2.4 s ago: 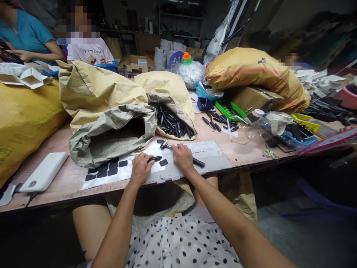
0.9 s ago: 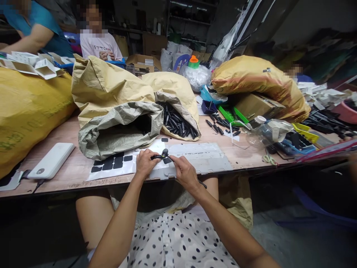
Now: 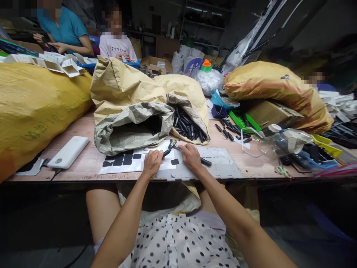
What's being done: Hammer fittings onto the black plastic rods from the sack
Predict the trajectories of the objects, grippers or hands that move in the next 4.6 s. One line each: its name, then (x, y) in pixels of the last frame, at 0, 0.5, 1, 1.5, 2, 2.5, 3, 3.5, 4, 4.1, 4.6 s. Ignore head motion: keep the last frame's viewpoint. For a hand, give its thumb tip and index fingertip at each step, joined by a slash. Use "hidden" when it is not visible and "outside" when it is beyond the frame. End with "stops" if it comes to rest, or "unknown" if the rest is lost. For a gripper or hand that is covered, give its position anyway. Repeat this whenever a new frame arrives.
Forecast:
small hammer with black handle: (178, 147) (177, 149) (177, 147) (176, 148) (176, 148) (176, 148) (177, 147) (175, 157) (170, 159) (172, 155) (177, 149)
black plastic rod: (166, 153) (169, 163) hidden hidden hidden hidden hidden hidden hidden hidden hidden
black plastic rod: hidden hidden hidden hidden (151, 131) (161, 160) (161, 157) (162, 157) (160, 157) (163, 157) (163, 158)
left hand: (161, 151)/(163, 161) (166, 163)/(164, 173) (165, 194)/(161, 199) (156, 133)/(158, 134) (152, 135)/(154, 132) (160, 163)/(163, 157) (162, 159)/(163, 157) (162, 159)/(164, 157) (163, 159)/(163, 160) (163, 159)/(164, 158) (162, 159)/(164, 157)
right hand: (182, 151)/(177, 147) (181, 150)/(176, 146) (181, 151)/(175, 146) (180, 151)/(175, 147) (179, 151)/(174, 147) (180, 151)/(175, 147) (181, 152)/(175, 145) (179, 162)/(172, 154) (176, 163)/(168, 156) (178, 160)/(170, 153) (181, 151)/(175, 146)

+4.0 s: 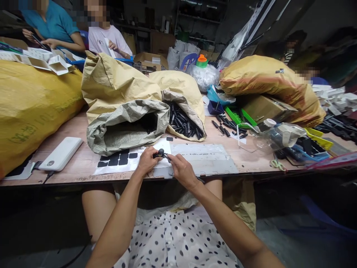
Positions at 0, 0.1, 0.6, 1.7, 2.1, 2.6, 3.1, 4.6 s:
small hammer with black handle: (167, 156) (169, 152) (174, 146) (173, 146) (172, 146) (172, 146) (173, 145) (173, 151)
black plastic rod: hidden hidden hidden hidden hidden (146, 135) (158, 157) (161, 156)
left hand: (160, 157)/(160, 157) (160, 157)/(161, 156) (159, 157)/(161, 154) (170, 202)/(169, 201) (151, 130)/(149, 132) (147, 139)/(146, 138) (158, 159)/(158, 156) (161, 157)/(161, 157)
right hand: (173, 160)/(165, 154) (175, 157)/(167, 150) (178, 148)/(172, 144) (176, 148)/(172, 144) (176, 149)/(171, 144) (176, 148)/(171, 144) (175, 148)/(172, 144) (177, 155)/(170, 148)

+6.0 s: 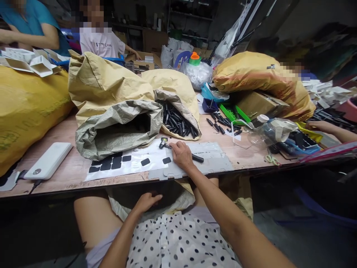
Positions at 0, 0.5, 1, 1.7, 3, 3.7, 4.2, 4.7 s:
small hammer with black handle: (170, 147) (169, 147) (168, 146) (168, 146) (167, 155) (170, 146) stops
black plastic rod: hidden hidden hidden (148, 147) (156, 155) (158, 157) (170, 208) (158, 195)
right hand: (173, 149)/(168, 145) (173, 149)/(168, 145) (172, 149)/(167, 145) (172, 149)/(167, 145) (171, 160)/(164, 153) (173, 147)/(168, 144) stops

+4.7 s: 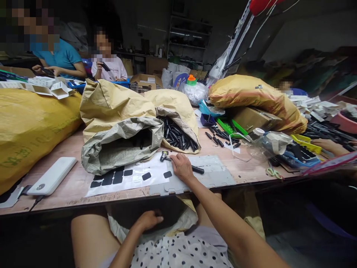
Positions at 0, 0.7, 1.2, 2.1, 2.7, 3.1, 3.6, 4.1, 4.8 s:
small hammer with black handle: (170, 159) (168, 159) (170, 159) (171, 170) (170, 171) (171, 163) (170, 159) stops
right hand: (172, 161)/(169, 158) (172, 161)/(168, 158) (172, 161)/(169, 158) (175, 173)/(169, 169) (174, 176)/(166, 171) (174, 167)/(168, 163) (173, 160)/(169, 157) stops

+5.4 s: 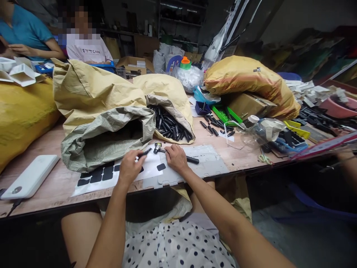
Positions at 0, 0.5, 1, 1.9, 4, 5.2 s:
small hammer with black handle: (163, 150) (165, 149) (162, 164) (163, 151) (161, 152) (162, 157)
black plastic rod: (144, 153) (153, 163) (151, 163) (155, 164) hidden hidden
left hand: (143, 155)/(143, 154) (151, 165)/(152, 163) stops
right hand: (166, 152)/(163, 150) (168, 152)/(163, 149) (167, 167)/(160, 160) (166, 152)/(162, 149) (163, 153)/(161, 150) (165, 161)/(160, 156)

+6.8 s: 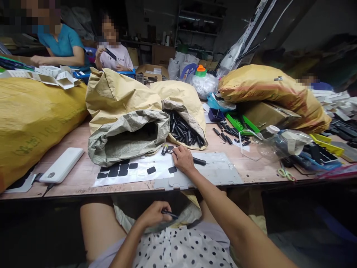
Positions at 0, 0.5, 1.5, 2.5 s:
left hand: (169, 219)/(170, 217) (172, 207)/(173, 207) unknown

